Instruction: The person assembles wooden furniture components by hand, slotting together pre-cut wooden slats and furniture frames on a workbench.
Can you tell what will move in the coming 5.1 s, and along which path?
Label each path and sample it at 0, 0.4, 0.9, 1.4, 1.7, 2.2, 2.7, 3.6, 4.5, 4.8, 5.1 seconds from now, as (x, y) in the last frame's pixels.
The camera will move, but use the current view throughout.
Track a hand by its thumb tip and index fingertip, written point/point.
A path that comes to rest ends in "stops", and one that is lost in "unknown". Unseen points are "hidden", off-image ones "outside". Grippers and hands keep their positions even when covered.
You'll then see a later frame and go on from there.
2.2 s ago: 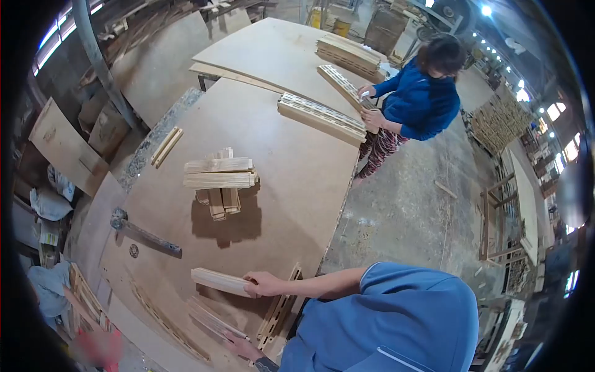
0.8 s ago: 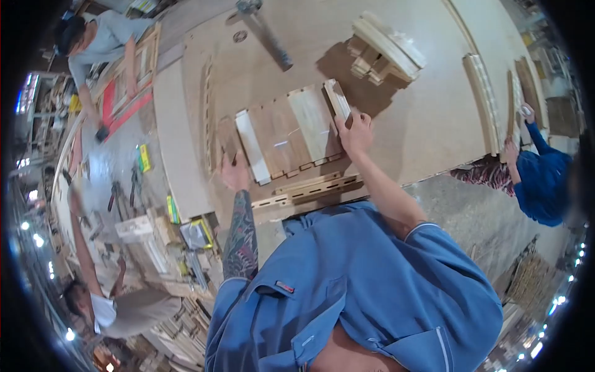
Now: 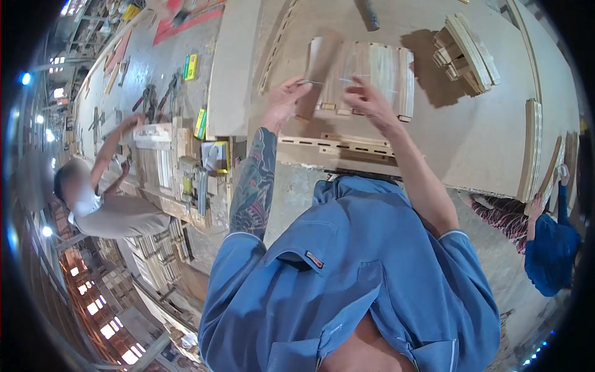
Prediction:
brown wooden slat: (319, 74) (277, 126) hidden hidden hidden hidden hidden hidden hidden hidden (252, 142)
white wooden slat: (313, 54) (313, 54) (313, 54) (287, 65) (333, 73) (305, 135) hidden hidden hidden hidden hidden
tan wooden slat: (328, 74) (328, 74) (328, 74) (328, 74) (328, 74) (328, 74) (324, 63) (326, 138) (332, 137) hidden hidden
light brown wooden slat: (394, 79) (394, 79) (394, 79) (394, 79) (394, 79) (394, 79) (394, 79) (394, 79) (392, 98) (404, 113) (362, 123)
left hand: (307, 85)/(301, 75) (233, 110)/(235, 99) (298, 127)/(292, 113) (298, 120)/(288, 102) (266, 93)/(276, 82) (285, 101)/(290, 92) (307, 117)/(302, 106) (304, 115)/(304, 101) (331, 112)/(316, 96) (335, 113)/(317, 100) (335, 116)/(321, 103)
right hand: (345, 95)/(349, 83) (287, 135)/(286, 128) (295, 143)/(290, 132) (294, 95)/(299, 71) (319, 102)/(323, 96) (306, 148)/(302, 141) (316, 93)/(322, 74) (328, 148)/(326, 138) (385, 67)/(392, 58) (395, 126)/(398, 117) (353, 140)/(352, 130)

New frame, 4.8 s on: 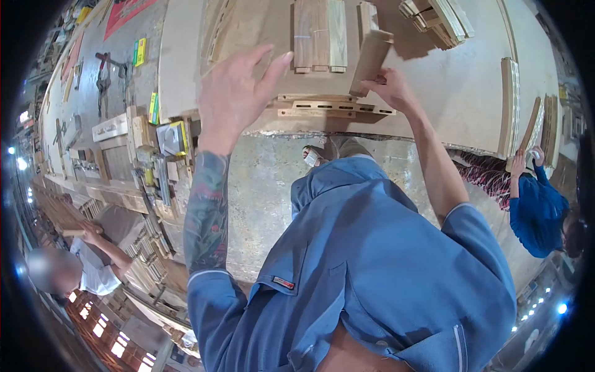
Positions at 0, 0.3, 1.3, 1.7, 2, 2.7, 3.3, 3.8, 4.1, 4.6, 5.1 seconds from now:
light brown wooden slat: (370, 63) (322, 74) hidden hidden hidden hidden hidden hidden hidden hidden hidden
reddish brown wooden slat: (320, 35) (321, 37) (329, 43) (359, 86) (334, 100) (333, 103) stops
dark brown wooden slat: (303, 35) (303, 35) (303, 35) (303, 35) (303, 35) (284, 45) (369, 95) (367, 99) (365, 102) (363, 107) (363, 107)
pale greenish wooden slat: (337, 35) (337, 35) (337, 35) (337, 35) (337, 35) (337, 35) (337, 35) (341, 34) (326, 34) (394, 103) (392, 106)
pale wooden slat: (368, 19) (368, 19) (368, 19) (368, 19) (368, 19) (368, 19) (368, 19) (368, 19) (368, 19) (368, 19) (376, 37)
left hand: (285, 60)/(265, 51) (286, 62)/(269, 53) (316, 63)/(296, 54) (320, 64)/(299, 54) (315, 67)/(296, 57) (318, 72)/(299, 62) (327, 75)/(300, 64) (318, 70)/(300, 59) stops
right hand: (360, 78)/(363, 69) (313, 96)/(312, 85) (321, 20)/(329, 6) (348, 93)/(348, 81) (330, 114)/(327, 101) (298, 58)/(309, 47) (355, 112)/(363, 104) (347, 51)/(358, 42) (340, 53)/(346, 51) (377, 115)/(373, 104) (370, 51)/(381, 42)

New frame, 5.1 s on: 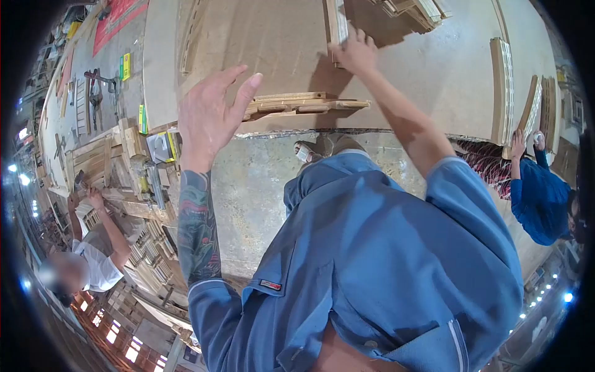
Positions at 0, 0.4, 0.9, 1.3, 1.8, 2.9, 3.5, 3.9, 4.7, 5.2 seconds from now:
brown wooden slat: (163, 127) (163, 127) (163, 127) (170, 142) (177, 158) (186, 89) (148, 39) stops
white wooden slat: hidden hidden hidden hidden (199, 153) (197, 76) (155, 29) stops
tan wooden slat: hidden hidden hidden hidden (225, 149) (216, 65) (167, 17) stops
light brown wooden slat: hidden hidden hidden hidden (231, 145) (214, 49) (202, 29) (201, 28) (166, 4) (164, 7)
reddish brown wooden slat: (277, 107) (277, 107) (277, 107) (244, 107) (252, 140) (234, 38) outside stops
dark brown wooden slat: (314, 104) (314, 104) (314, 104) (277, 99) (275, 133) (236, 22) outside stops
pale greenish wooden slat: (351, 100) (347, 101) (347, 101) (311, 96) (305, 126) (248, 10) outside stops
pale wooden slat: (337, 28) (400, 55) (377, 91) (360, 90) (344, 121) outside outside stops
long slotted wooden rail: (288, 109) (288, 109) (288, 109) (270, 107) (259, 96) (209, 24) outside stops
left hand: (253, 80)/(241, 68) (256, 82)/(241, 71) (258, 82)/(242, 72) (144, 125)/(123, 130) (147, 190)/(177, 155) (201, 76)/(224, 87) (168, 35)/(180, 37) (181, 66)/(172, 67) (182, 83)/(173, 85) (184, 83)/(173, 85)
right hand: (336, 43)/(347, 32) (376, 72)/(377, 63) (363, 106)/(364, 95) (359, 107)/(356, 96) (346, 84)/(337, 75) (266, 28)/(283, 25) (272, 41)/(279, 34) (216, 48)/(227, 30) (161, 17)/(167, 5) (157, 24)/(166, 10)

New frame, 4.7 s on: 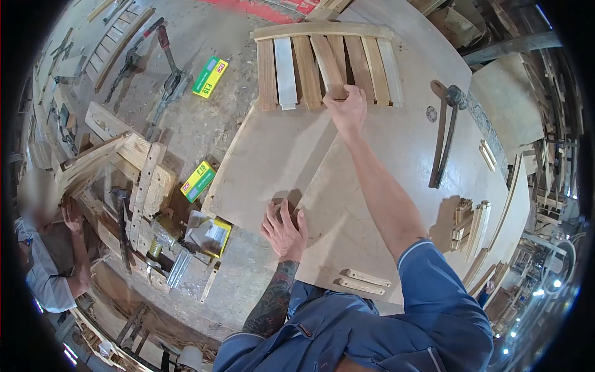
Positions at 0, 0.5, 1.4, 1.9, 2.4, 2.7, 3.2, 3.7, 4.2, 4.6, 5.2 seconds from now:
light grained wooden slat: hidden hidden hidden hidden (365, 217) (365, 217) (365, 217) (365, 217) (341, 232) (279, 352) outside
long slotted wooden rail: hidden hidden hidden hidden hidden (463, 278) (482, 294) (376, 159) (354, 174) stops
long slotted wooden rail: hidden hidden hidden hidden hidden (466, 280) (482, 292) (373, 152) (352, 171) stops
left hand: (300, 213)/(283, 200) (301, 214)/(284, 201) (301, 214)/(284, 203) (325, 223)/(315, 209) (417, 287)/(421, 274) (417, 296)/(419, 284) (448, 322)/(456, 296) (343, 195)/(334, 173) (321, 270)/(297, 251) (272, 353)/(271, 346) outside
right hand: (329, 97)/(344, 88) (314, 97)/(334, 88) (310, 212)/(320, 191) (427, 286)/(427, 281) (448, 301)/(450, 309) (441, 297)/(444, 300) (435, 314)/(435, 307) (364, 281)/(370, 267) (363, 243)/(366, 229) (295, 350)/(288, 339) (237, 360)/(229, 354)

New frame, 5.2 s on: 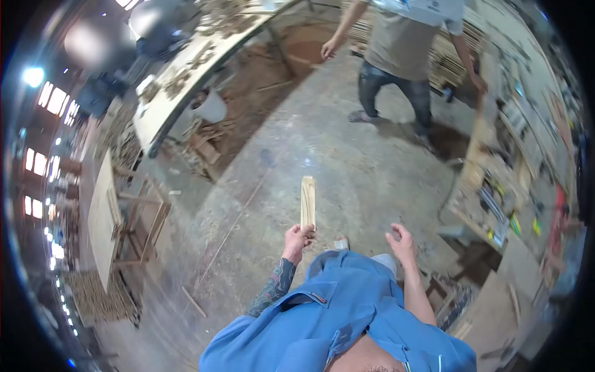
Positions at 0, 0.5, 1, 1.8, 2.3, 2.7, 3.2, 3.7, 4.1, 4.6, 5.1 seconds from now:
light grained wooden slat: (308, 203) (274, 253) (215, 229) (191, 158) hidden hidden hidden hidden hidden hidden hidden
long slotted wooden rail: (513, 307) (513, 307) (513, 307) (513, 307) (513, 307) (513, 307) (513, 307) (513, 307) (513, 307) (515, 315) (489, 342)
left hand: (311, 226)/(310, 228) (271, 259)/(278, 262) (217, 240)/(221, 247) (191, 154)/(194, 156) (198, 148)/(201, 149) (201, 154)/(203, 156) (201, 163)/(222, 151) (501, 361)/(516, 351) unknown
right hand: (388, 235)/(394, 224) (378, 238)/(382, 231) (297, 193)/(301, 193) (211, 142)/(218, 142) (200, 193)/(207, 195) (213, 225)/(220, 227) (250, 315)/(267, 319) unknown

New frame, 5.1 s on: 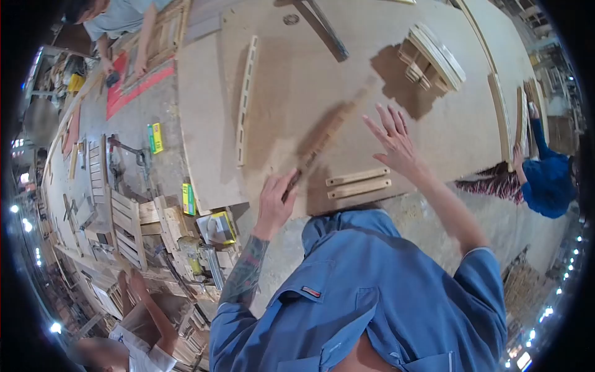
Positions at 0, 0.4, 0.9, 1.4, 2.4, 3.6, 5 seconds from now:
long slotted wooden rail: (327, 138) (362, 188) stops
bunch of pale wooden slats: (436, 56) (436, 56) (436, 56) (436, 58) (339, 117) (340, 119) (331, 132)
left hand: (295, 190)/(293, 169) (321, 204)/(328, 187) (408, 136)/(400, 119) (450, 86)/(440, 88) (311, 133)/(293, 128) (286, 138)/(276, 129) (331, 184)/(314, 169)
right hand: (380, 151)/(370, 116) (409, 183)/(403, 171) (464, 84)/(472, 74) (454, 75)/(451, 79) (367, 125)/(376, 121) (390, 119)/(390, 115) (296, 142)/(296, 121)

